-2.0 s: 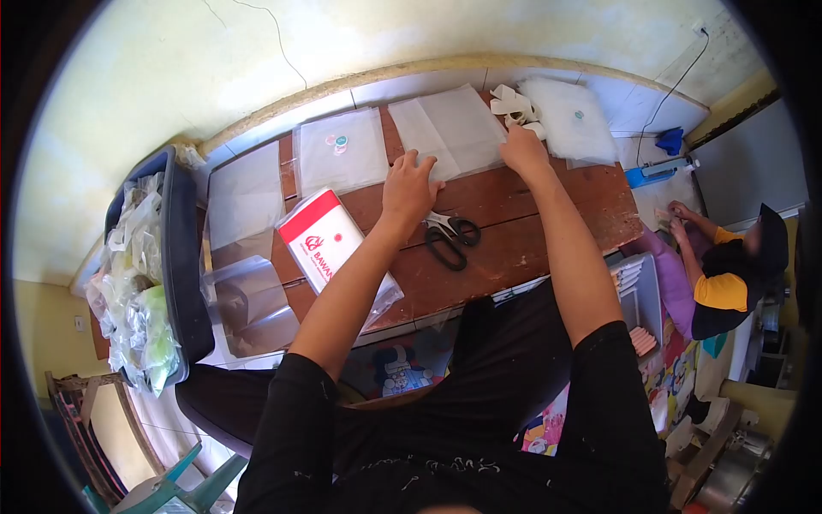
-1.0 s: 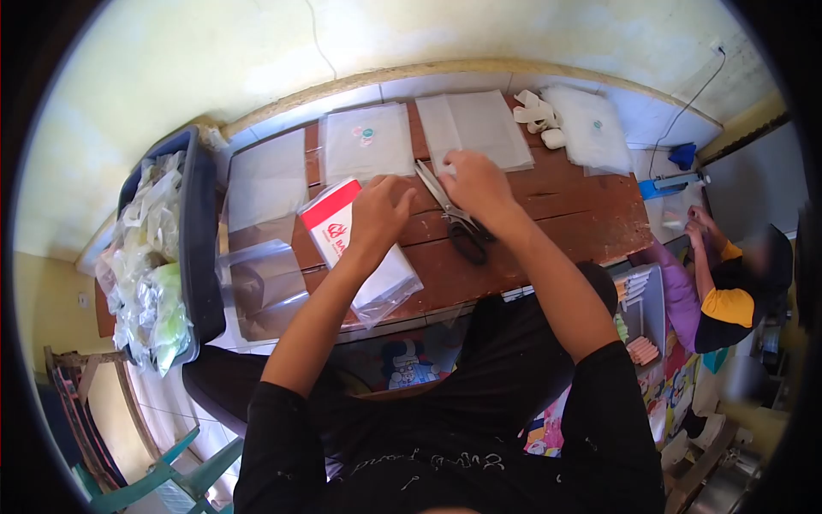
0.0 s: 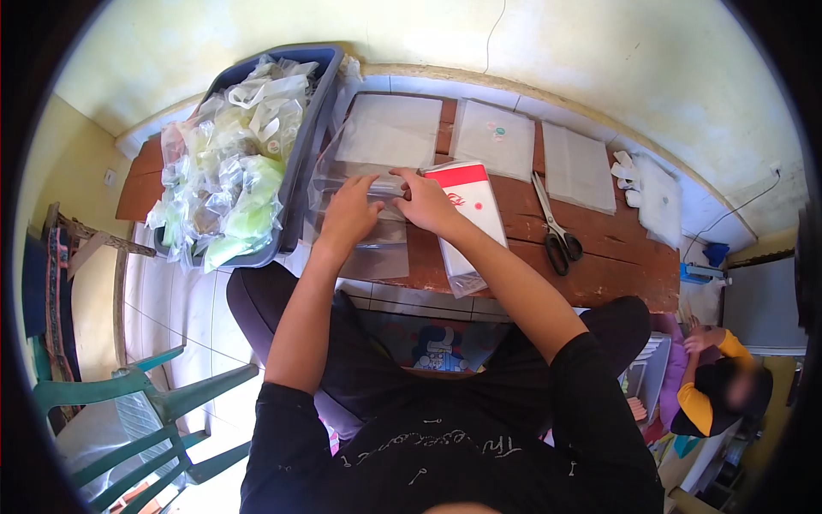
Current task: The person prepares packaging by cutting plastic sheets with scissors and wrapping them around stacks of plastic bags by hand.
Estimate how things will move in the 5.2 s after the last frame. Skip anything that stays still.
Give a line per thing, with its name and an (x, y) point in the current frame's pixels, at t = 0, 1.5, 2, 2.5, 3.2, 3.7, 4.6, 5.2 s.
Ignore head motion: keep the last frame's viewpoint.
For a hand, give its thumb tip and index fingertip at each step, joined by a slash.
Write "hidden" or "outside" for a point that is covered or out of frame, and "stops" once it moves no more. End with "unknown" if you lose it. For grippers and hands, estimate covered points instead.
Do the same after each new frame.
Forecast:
clear plastic sheet: (363, 221) (430, 201) (431, 235) (410, 266) (460, 258) (466, 225) (498, 217) (449, 238)
left hand: (381, 203)/(375, 176) (398, 173)/(384, 149) (373, 149)/(378, 133) (398, 159)/(398, 156) (406, 181)/(406, 182) (407, 176)/(413, 192) (425, 169)/(426, 159) (400, 219)/(400, 210)
right hand: (394, 200)/(393, 177) (502, 209)/(499, 200) (493, 204)/(478, 201) (467, 313)/(436, 231) (519, 211)/(519, 233) (548, 195)/(535, 185) (574, 296)/(565, 290) (497, 255)/(487, 256)

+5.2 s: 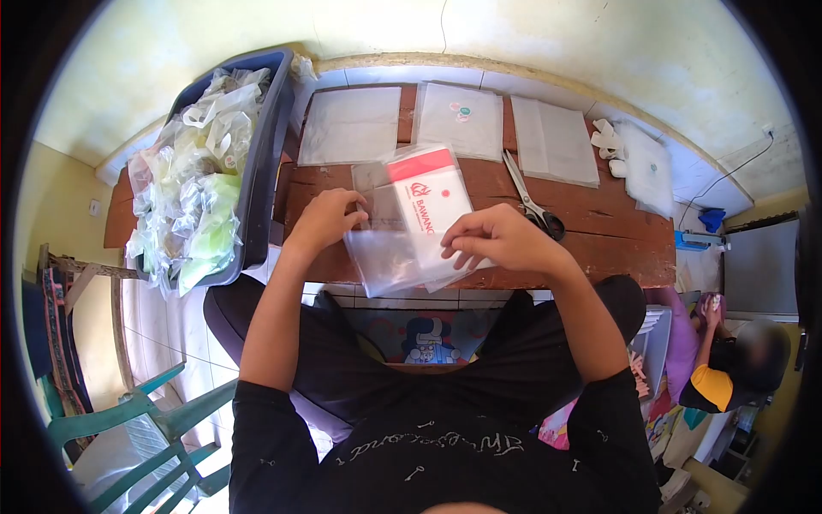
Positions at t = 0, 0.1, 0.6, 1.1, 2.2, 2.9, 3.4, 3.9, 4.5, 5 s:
clear plastic sheet: (414, 231) (415, 225) (420, 212) (407, 188) (415, 193) (429, 163) (434, 178) (425, 204) stops
left hand: (362, 218)/(361, 208) (364, 208)/(361, 204) (374, 193)/(371, 178) (348, 171)/(366, 180) (376, 223)/(378, 222) (365, 148)/(354, 121) (364, 205)/(363, 175) (370, 236)/(369, 218) (364, 238)/(357, 223) (370, 238)/(356, 242)
right hand: (456, 249)/(448, 250) (459, 233)/(450, 239) (476, 172)/(469, 171) (465, 198)/(463, 194) (465, 211)/(464, 195) (505, 156)/(502, 145) (502, 227)/(500, 222) (472, 248)/(470, 240) (471, 243)/(472, 233) (470, 240)/(480, 234)

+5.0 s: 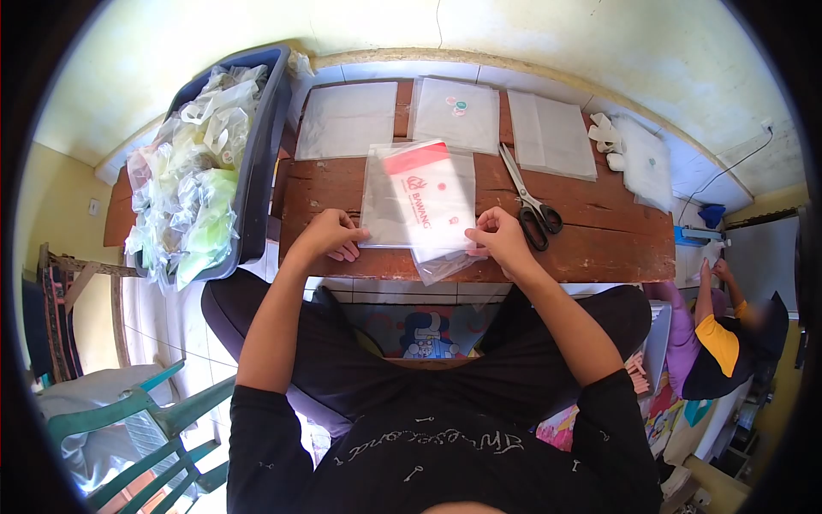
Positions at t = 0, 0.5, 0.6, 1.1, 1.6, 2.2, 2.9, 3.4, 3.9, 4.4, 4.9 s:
left hand: (367, 232)/(353, 236) (365, 223)/(353, 232) (366, 218)/(354, 232) (366, 202)/(359, 221) (371, 213)/(369, 227) (372, 221)/(364, 212) (370, 221)/(368, 216) (370, 220)/(371, 220) (382, 223)/(381, 224) (386, 227)/(387, 229) (377, 197)/(380, 202)
right hand: (466, 233)/(476, 227) (471, 232)/(479, 225) (471, 232)/(479, 224) (479, 220)/(485, 214) (479, 228)/(483, 218) (475, 234)/(477, 223) (475, 231)/(480, 222) (475, 229)/(479, 220) (472, 218)/(484, 204) (482, 219)/(487, 205) (487, 229)/(489, 208)

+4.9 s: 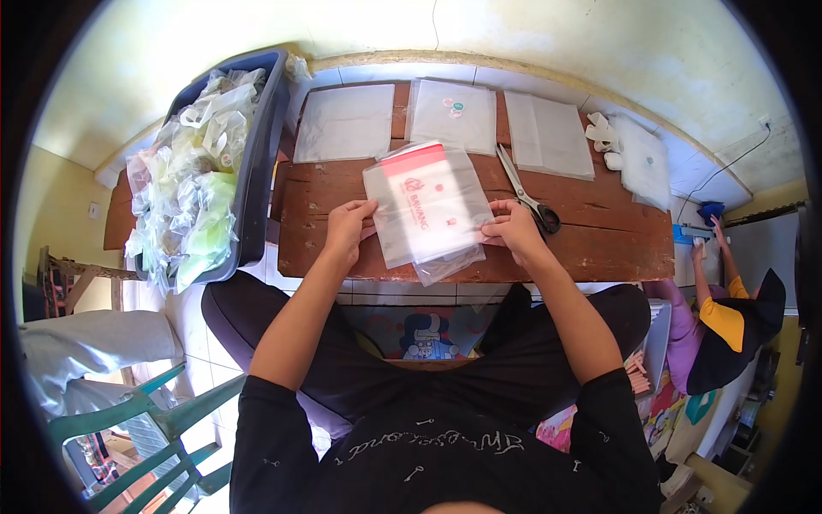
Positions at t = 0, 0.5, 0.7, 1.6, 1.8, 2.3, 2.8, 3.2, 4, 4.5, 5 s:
clear plastic sheet: (426, 203) (429, 202) (427, 202) (433, 217) (434, 217) (435, 216) (420, 193) (419, 196) (400, 189) (345, 133) (363, 175)
black-handled scissors: (521, 197) (521, 197) (521, 197) (521, 197) (521, 197) (521, 197) (521, 197) (524, 198) (527, 201) (508, 192) (486, 216)
left hand: (375, 199)/(378, 203) (376, 187)/(379, 194) (374, 202)/(376, 207) (384, 209)/(383, 211) (388, 205)/(385, 211) (391, 201)/(388, 212) (381, 198)/(382, 203) (383, 204)/(383, 210) (373, 196)/(375, 199) (317, 136)/(322, 135) (338, 199)/(339, 198)
right hand: (485, 230)/(487, 209) (490, 223)/(487, 203) (495, 206)/(493, 189) (499, 194)/(498, 179) (500, 197)/(498, 183) (500, 188)/(497, 175) (507, 176)/(511, 162) (526, 219)/(532, 198) (532, 222)/(539, 207) (512, 216)/(521, 198) (497, 235)/(501, 218)

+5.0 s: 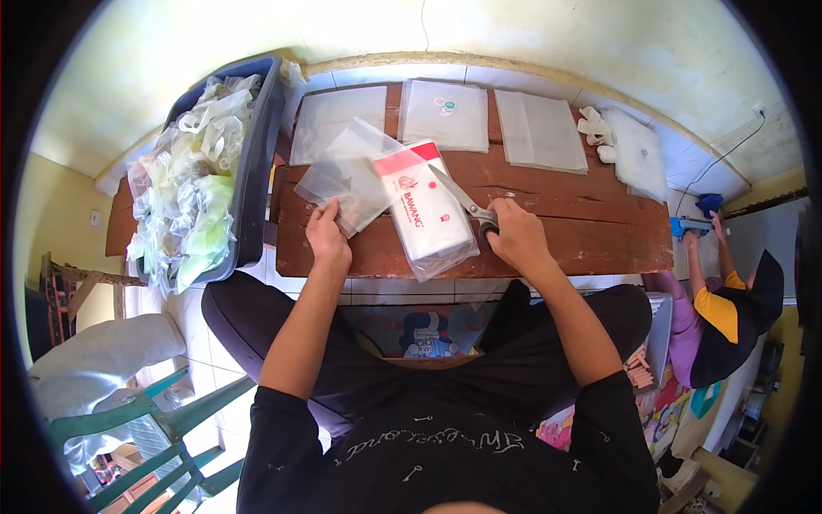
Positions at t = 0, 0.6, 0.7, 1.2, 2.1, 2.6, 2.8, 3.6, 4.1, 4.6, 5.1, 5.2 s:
clear plastic sheet: (357, 175) (357, 174) (358, 174) (361, 172) (373, 173) (375, 173) (375, 173) (383, 172) stops
black-handled scissors: (478, 211) (480, 206) (479, 207) (483, 205) (467, 190) (469, 189) (470, 189) (478, 197) stops
left hand: (333, 199)/(334, 198) (335, 199)/(337, 202) (335, 200)/(337, 203) (338, 200)/(340, 203) (353, 202)/(355, 207) (357, 204)/(358, 209) (358, 203)/(358, 207) (362, 202)/(362, 209) (364, 196)/(326, 192) (396, 167)/(369, 146) stops
right hand: (491, 229)/(494, 213) (489, 226)/(498, 208) (488, 225)/(497, 208) (494, 226)/(503, 206) (476, 214)/(488, 196) (477, 214)/(487, 193) (479, 214)/(488, 193) (483, 220)/(497, 204) stops

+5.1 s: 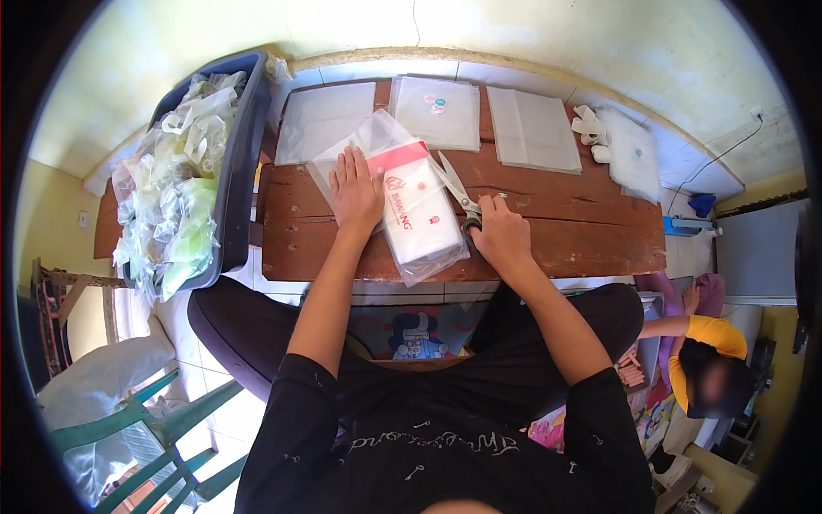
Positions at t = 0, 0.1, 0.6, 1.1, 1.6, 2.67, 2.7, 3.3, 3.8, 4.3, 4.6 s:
black-handled scissors: (469, 206) (469, 204) (467, 197) (470, 198) (466, 193) (467, 189) (467, 189) (471, 196) (466, 193) (458, 188) (460, 188)
right hand: (471, 228)/(486, 210) (471, 226)/(485, 209) (472, 219)/(485, 201) (471, 219)/(486, 202) (465, 214)/(484, 196) (472, 207)/(484, 190) (472, 207)/(484, 190) (472, 215)/(490, 202) (472, 210)/(487, 200) (470, 206)/(478, 195) (472, 205)/(480, 194)

